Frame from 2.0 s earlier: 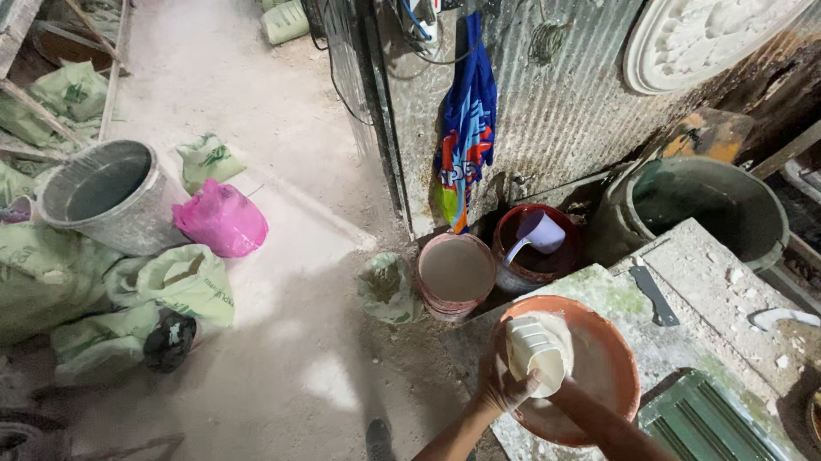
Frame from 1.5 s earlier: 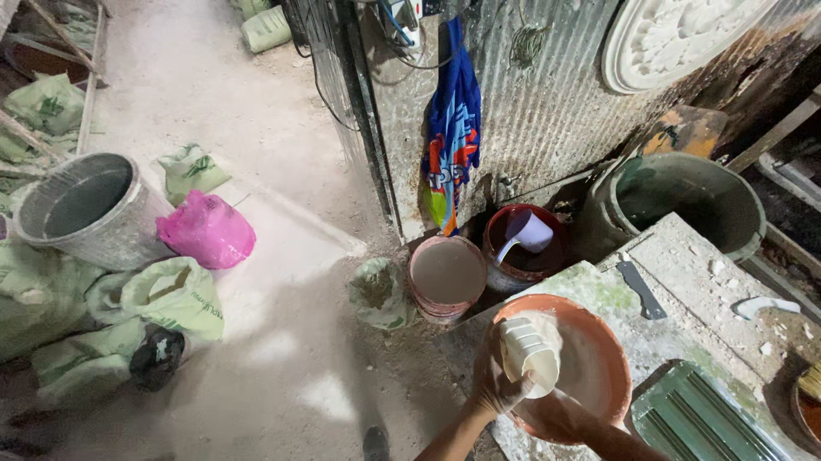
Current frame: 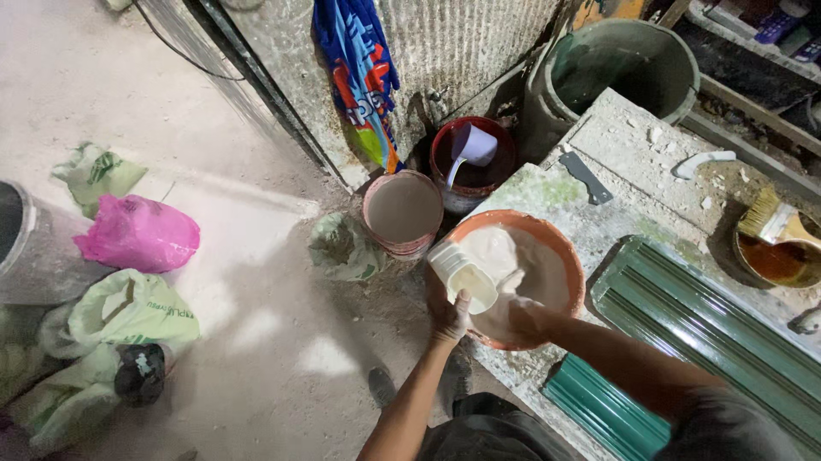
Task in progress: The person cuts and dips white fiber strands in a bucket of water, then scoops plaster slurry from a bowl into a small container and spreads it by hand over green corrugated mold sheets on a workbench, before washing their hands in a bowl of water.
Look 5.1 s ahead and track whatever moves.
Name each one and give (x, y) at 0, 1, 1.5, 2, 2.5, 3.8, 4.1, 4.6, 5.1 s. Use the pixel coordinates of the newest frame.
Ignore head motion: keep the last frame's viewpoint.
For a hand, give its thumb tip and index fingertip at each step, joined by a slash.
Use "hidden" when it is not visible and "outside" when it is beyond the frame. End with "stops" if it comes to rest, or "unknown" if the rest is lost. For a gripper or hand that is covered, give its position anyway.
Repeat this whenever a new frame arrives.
small white plastic container: (463, 277) (448, 259) (438, 261) (457, 273) stops
left hand: (468, 294)/(451, 254) (450, 271)/(415, 243) (435, 272)/(417, 241) (456, 287)/(424, 254) stops
right hand: (485, 335)/(474, 319) (485, 285)/(480, 271) (502, 318)/(493, 305) (498, 336)/(494, 323) (480, 330)/(477, 320) (500, 330)/(498, 322) (470, 286)/(472, 280) (483, 282)/(483, 277) (502, 305)/(502, 300)

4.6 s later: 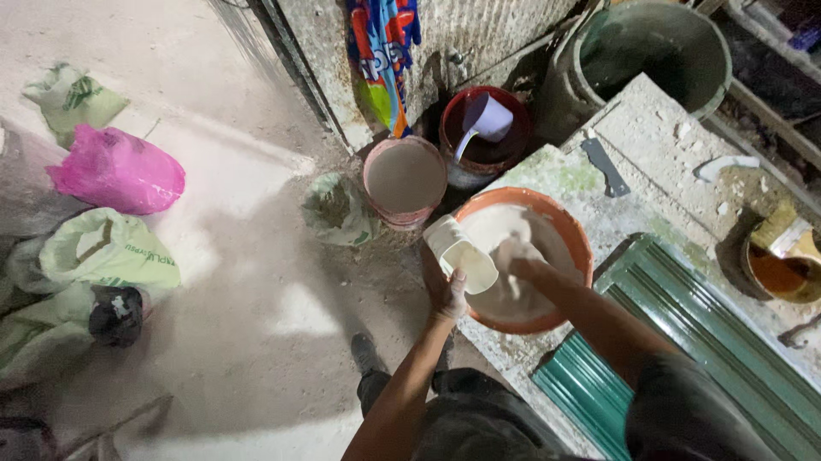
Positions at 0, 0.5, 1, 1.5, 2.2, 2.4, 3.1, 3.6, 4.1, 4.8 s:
small white plastic container: (460, 255) (459, 255) (457, 252) (450, 252) (435, 243) (435, 246) (460, 246) (506, 237) (500, 242) (524, 266)
left hand: (461, 274)/(437, 232) (460, 272)/(432, 232) (453, 267)/(434, 229) (443, 263)/(436, 235) (411, 254)/(425, 232) (411, 255)/(429, 235) (448, 248)/(457, 232) (501, 226)/(478, 196) (470, 244)/(451, 220) (442, 330)/(441, 311)
right hand: (483, 263)/(484, 258) (499, 288)/(499, 283) (490, 312)/(489, 306) (474, 299)/(473, 295) (470, 257)/(471, 255) (482, 292)/(482, 289) (492, 265)/(484, 266) (519, 232)/(508, 208) (488, 272)/(503, 223) (536, 272)/(527, 246)

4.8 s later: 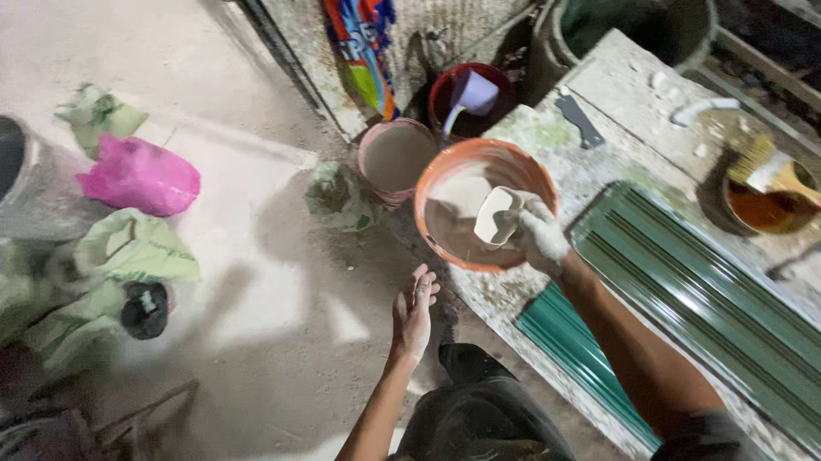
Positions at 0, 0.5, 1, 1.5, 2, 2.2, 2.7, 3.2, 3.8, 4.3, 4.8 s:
small white plastic container: (499, 216) (580, 305) (603, 323) (724, 433) outside outside outside outside outside outside outside
left hand: (423, 279)/(426, 266) (505, 324)/(514, 322) (523, 359)/(528, 353) (625, 445)/(617, 431) outside outside outside outside outside outside outside
right hand: (510, 219)/(502, 197) (590, 300)/(601, 286) (600, 311)/(620, 298) (706, 419)/(734, 403) outside outside outside outside outside outside outside/(820, 454)

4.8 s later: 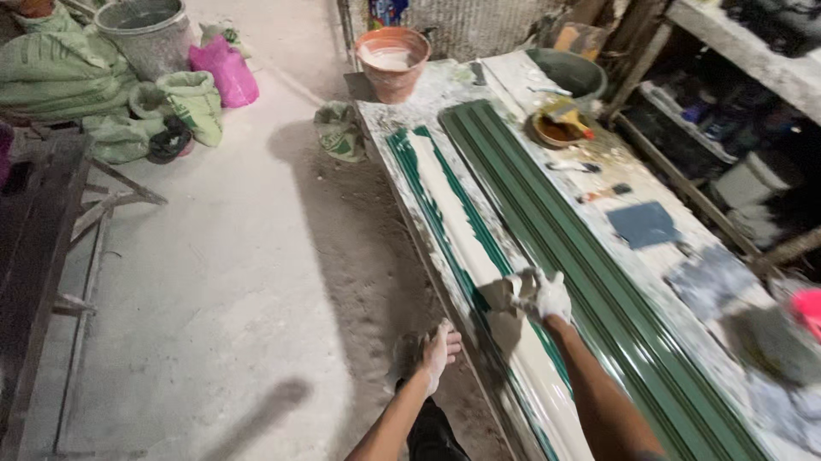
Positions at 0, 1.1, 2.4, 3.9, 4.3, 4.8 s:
small white plastic container: (520, 288) (430, 79) (389, 77) hidden hidden hidden
left hand: (446, 319)/(456, 327) (377, 149)/(388, 165) (395, 200)/(401, 214) outside outside outside
right hand: (510, 301)/(535, 267) (431, 91)/(462, 82) (417, 210)/(424, 186) outside outside outside

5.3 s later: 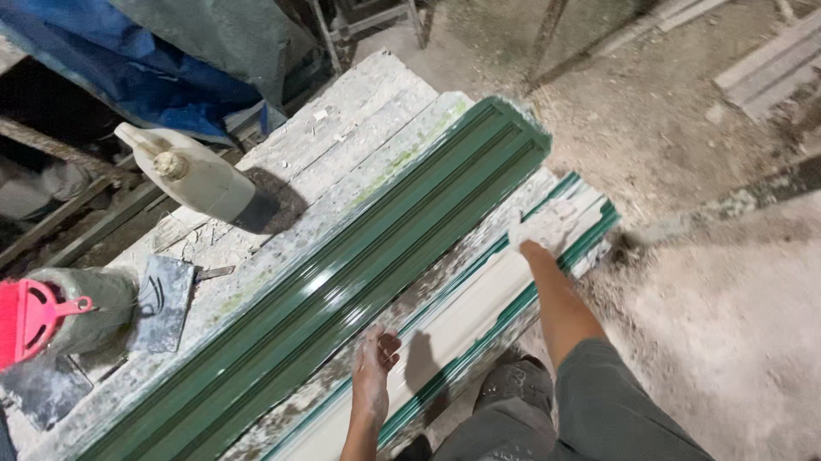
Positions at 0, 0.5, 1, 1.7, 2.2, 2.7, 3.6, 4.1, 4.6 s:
left hand: (371, 334)/(388, 334) (371, 347)/(383, 345) (412, 328)/(418, 331) outside/(316, 460) outside outside outside outside outside
right hand: (522, 205)/(564, 199) (433, 295)/(468, 278) (557, 205)/(594, 189) (437, 306)/(477, 292) (318, 413)/(365, 396) outside outside outside outside

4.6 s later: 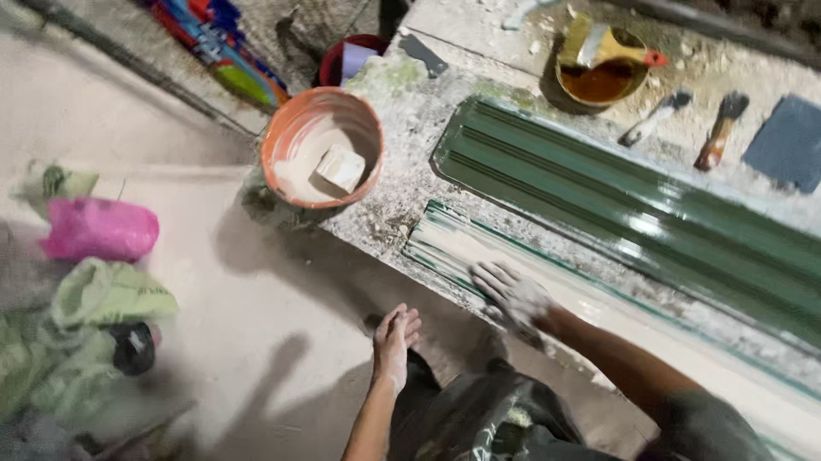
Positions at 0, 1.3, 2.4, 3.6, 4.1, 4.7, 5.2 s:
small white plastic container: (340, 169) (352, 169) (449, 217) (446, 215) (533, 257) (728, 350) outside
left hand: (400, 313)/(404, 306) (348, 267)/(359, 264) (432, 278)/(439, 276) (433, 287)/(435, 283) (488, 313)/(485, 304) (668, 396)/(667, 388) outside
right hand: (486, 303)/(471, 267) (348, 182)/(359, 156) (458, 207)/(459, 189) (450, 204)/(460, 184) (532, 246)/(545, 225) (724, 338)/(735, 311) outside

